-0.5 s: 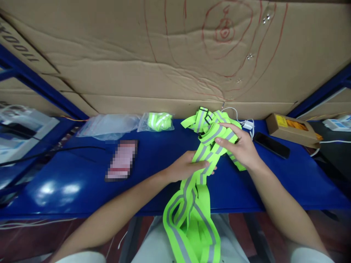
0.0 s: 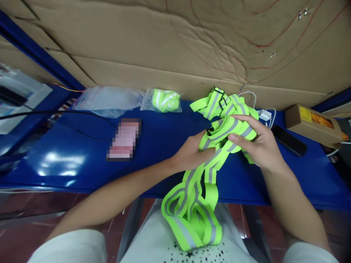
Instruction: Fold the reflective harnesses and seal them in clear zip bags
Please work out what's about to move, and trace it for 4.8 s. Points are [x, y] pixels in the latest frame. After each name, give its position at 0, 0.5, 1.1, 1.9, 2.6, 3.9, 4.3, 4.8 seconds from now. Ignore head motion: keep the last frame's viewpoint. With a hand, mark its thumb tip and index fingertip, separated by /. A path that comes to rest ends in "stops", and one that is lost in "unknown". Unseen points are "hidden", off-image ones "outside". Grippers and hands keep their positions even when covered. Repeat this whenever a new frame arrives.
neon yellow reflective harness: [206, 168] [209, 168] [210, 170] [209, 171] [205, 177] [215, 159] [220, 151] [216, 160]
left hand: [218, 151]/[221, 139] [224, 158]/[229, 155] [225, 169]/[233, 165] [219, 148]/[231, 168] [213, 131]/[225, 141] [221, 163]/[235, 154] [227, 166]/[231, 156] [234, 175]/[231, 172]

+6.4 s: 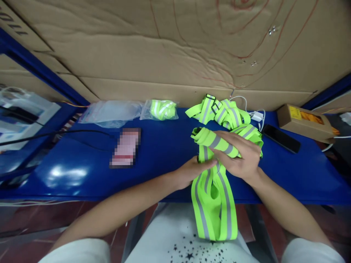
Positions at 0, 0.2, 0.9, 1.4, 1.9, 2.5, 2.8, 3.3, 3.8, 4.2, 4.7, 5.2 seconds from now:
neon yellow reflective harness: [214, 168] [213, 158] [204, 157] [201, 161] [200, 150] [204, 157] [205, 155] [206, 158] [212, 155] [212, 151] [200, 158] [195, 152]
left hand: [220, 163]/[219, 161] [220, 168]/[222, 160] [216, 160]/[215, 170] [207, 144]/[218, 158] [209, 149]/[213, 148] [216, 163]/[219, 155] [205, 143]/[207, 135] [207, 145]/[205, 134] [213, 176]/[218, 165] [217, 176]/[220, 167] [199, 169]/[214, 158] [204, 163]/[207, 146]
right hand: [214, 148]/[212, 136] [217, 142]/[221, 134] [217, 153]/[208, 138] [210, 151]/[199, 136] [216, 146]/[213, 117] [208, 152]/[207, 143] [208, 151]/[204, 134] [204, 149]/[202, 135] [209, 146]/[209, 130] [212, 144]/[213, 127] [208, 159]/[197, 153] [204, 165]/[195, 139]

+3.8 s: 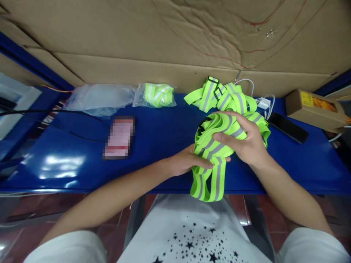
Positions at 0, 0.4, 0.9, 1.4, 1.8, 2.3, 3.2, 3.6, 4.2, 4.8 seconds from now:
neon yellow reflective harness: [215, 146] [214, 142] [202, 150] [195, 143] [207, 150] [206, 141] [199, 134] [208, 132] [209, 132] [223, 129]
left hand: [216, 169]/[221, 157] [220, 169]/[223, 159] [201, 163]/[217, 149] [206, 155]/[209, 136] [212, 170]/[215, 147] [205, 151]/[205, 137] [206, 138]/[202, 125] [211, 145]/[209, 119] [206, 143]/[200, 112] [119, 92]/[114, 86]
right hand: [212, 136]/[213, 117] [216, 133]/[217, 113] [211, 150]/[198, 144] [206, 158]/[196, 127] [208, 166]/[196, 136] [204, 147]/[196, 130] [207, 142]/[212, 109] [206, 149]/[201, 113] [205, 135]/[204, 125] [219, 132]/[220, 123]

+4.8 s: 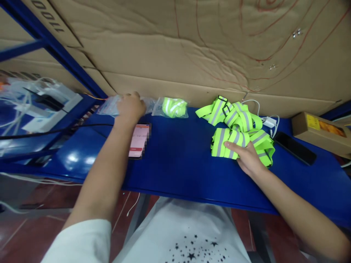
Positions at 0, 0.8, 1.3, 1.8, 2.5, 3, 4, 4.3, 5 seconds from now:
neon yellow reflective harness: [228, 142] [228, 146] [243, 141] [244, 138] [227, 148] [220, 154] [215, 159] [211, 152] [209, 160]
clear zip bag: [125, 106] [132, 105] [199, 142] [193, 145] [187, 144] [188, 150] [191, 161] stops
left hand: [143, 103]/[139, 98] [120, 93]/[119, 84] [216, 183]/[241, 178] [203, 174]/[214, 149] [213, 164]/[215, 131] [215, 171]/[217, 136] [219, 178]/[223, 138] [215, 171]/[215, 132] [216, 178]/[223, 139]
right hand: [224, 145]/[226, 137] [225, 147]/[225, 140] [240, 137]/[242, 128] [243, 135]/[243, 127] [225, 146]/[224, 139] [215, 155]/[217, 148] [215, 152]/[212, 151] [213, 156]/[216, 141] [212, 156]/[213, 154]

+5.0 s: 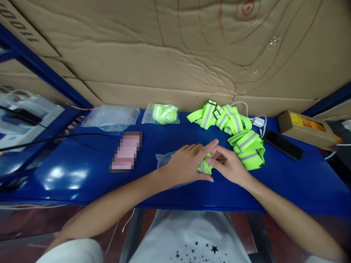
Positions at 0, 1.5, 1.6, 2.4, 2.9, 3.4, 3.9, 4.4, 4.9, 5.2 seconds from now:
neon yellow reflective harness: [204, 165] [184, 179] [187, 176] [183, 161] [177, 165] [180, 165] [181, 164] [182, 166] [181, 169] [180, 171]
clear zip bag: [183, 167] [187, 176] [189, 171] [184, 155] [181, 159] [183, 158] [184, 158] [184, 159] [183, 163] [183, 166]
left hand: [212, 183]/[216, 142] [201, 155]/[201, 152] [200, 154]/[199, 149] [187, 128]/[184, 135] [191, 133]/[190, 138] [187, 129]/[188, 137] [187, 129]/[188, 136] [188, 131]/[190, 138] [190, 133]/[192, 141] [192, 137]/[193, 143]
right hand: [206, 161]/[208, 159] [209, 161]/[210, 168] [213, 151]/[212, 158] [211, 150]/[211, 152] [205, 161]/[208, 162] [208, 155]/[213, 159] [209, 157]/[211, 158] [209, 156]/[211, 157] [209, 160]/[202, 152] [207, 168]/[206, 165]

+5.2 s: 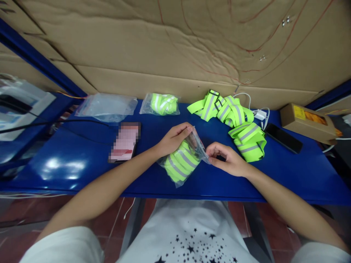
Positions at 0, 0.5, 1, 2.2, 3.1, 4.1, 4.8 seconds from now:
neon yellow reflective harness: [180, 162] [178, 161] [181, 160] [185, 164] [189, 175] [189, 182] [189, 182]
clear zip bag: [183, 157] [182, 157] [183, 154] [187, 158] [192, 169] [194, 176] [195, 177]
left hand: [194, 127]/[194, 135] [194, 128]/[193, 136] [191, 125]/[193, 133] [197, 131]/[196, 136] [202, 141]/[201, 146] [205, 147]/[206, 152] [204, 149]/[205, 150]
right hand: [208, 159]/[207, 156] [209, 166]/[214, 164] [208, 158]/[209, 158] [209, 153]/[212, 155] [208, 154]/[212, 156] stops

